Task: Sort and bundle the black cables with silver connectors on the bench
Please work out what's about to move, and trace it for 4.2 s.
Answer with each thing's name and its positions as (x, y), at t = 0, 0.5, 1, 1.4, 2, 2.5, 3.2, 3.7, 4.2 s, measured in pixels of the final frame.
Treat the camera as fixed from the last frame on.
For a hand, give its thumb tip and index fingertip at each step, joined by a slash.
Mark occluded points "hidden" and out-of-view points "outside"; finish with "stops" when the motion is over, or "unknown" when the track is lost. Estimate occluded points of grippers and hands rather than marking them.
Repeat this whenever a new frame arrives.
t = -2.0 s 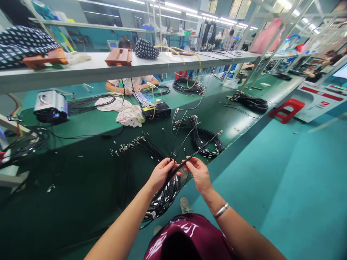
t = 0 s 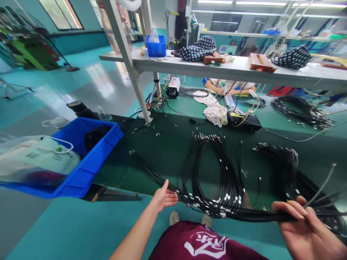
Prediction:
bunch of black cables with silver connectors: (220, 210) (225, 200) outside (323, 207) (323, 207) (329, 214) hidden hidden hidden
bunch of black cables with silver connectors: hidden hidden hidden hidden hidden hidden (227, 204) (223, 202) (229, 192)
left hand: (169, 178)/(173, 187) (179, 155)/(181, 154) outside (305, 162)/(301, 156) (297, 163)/(294, 156) (308, 176)/(298, 160) (212, 211)/(213, 208) (218, 203)/(219, 202) (232, 194)/(226, 194)
right hand: (305, 211)/(305, 202) outside/(336, 220) outside/(343, 178) (310, 168)/(304, 166) (317, 174)/(310, 167) (321, 178)/(311, 173) (249, 212)/(242, 213) (233, 216)/(228, 218) (238, 186)/(234, 184)

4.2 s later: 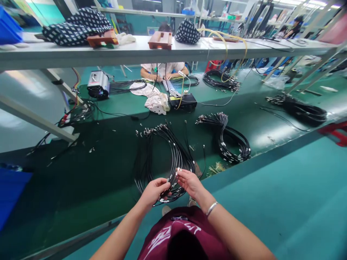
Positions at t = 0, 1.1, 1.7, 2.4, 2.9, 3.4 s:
bunch of black cables with silver connectors: (170, 182) (167, 182) (162, 180) (160, 181) (156, 177) (171, 187)
left hand: (172, 183)/(171, 183) (171, 187)/(168, 187) (167, 184)/(165, 185) (167, 183)/(165, 186) (162, 177)/(161, 178) (170, 198)/(171, 195)
right hand: (178, 171)/(177, 170) (175, 174)/(174, 172) (186, 187)/(188, 193) (175, 176)/(173, 183) (186, 177)/(188, 181) (167, 144)/(166, 146)

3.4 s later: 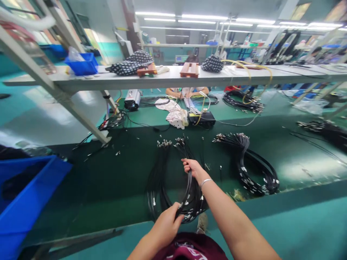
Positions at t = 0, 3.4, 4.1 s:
bunch of black cables with silver connectors: (184, 204) (206, 230) (192, 213)
left hand: (183, 216)/(184, 212) (164, 149)/(166, 152) (163, 141)/(166, 141)
right hand: (184, 157)/(183, 159) (277, 196)/(264, 185) (238, 174)/(224, 172)

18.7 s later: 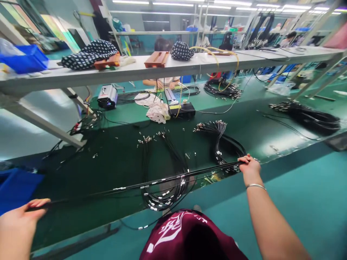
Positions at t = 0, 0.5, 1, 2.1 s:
bunch of black cables with silver connectors: (149, 183) (154, 189) (156, 188) (162, 189)
right hand: (247, 158)/(249, 156) (247, 155)/(250, 152) (248, 151)/(249, 150) (196, 167)/(194, 164)

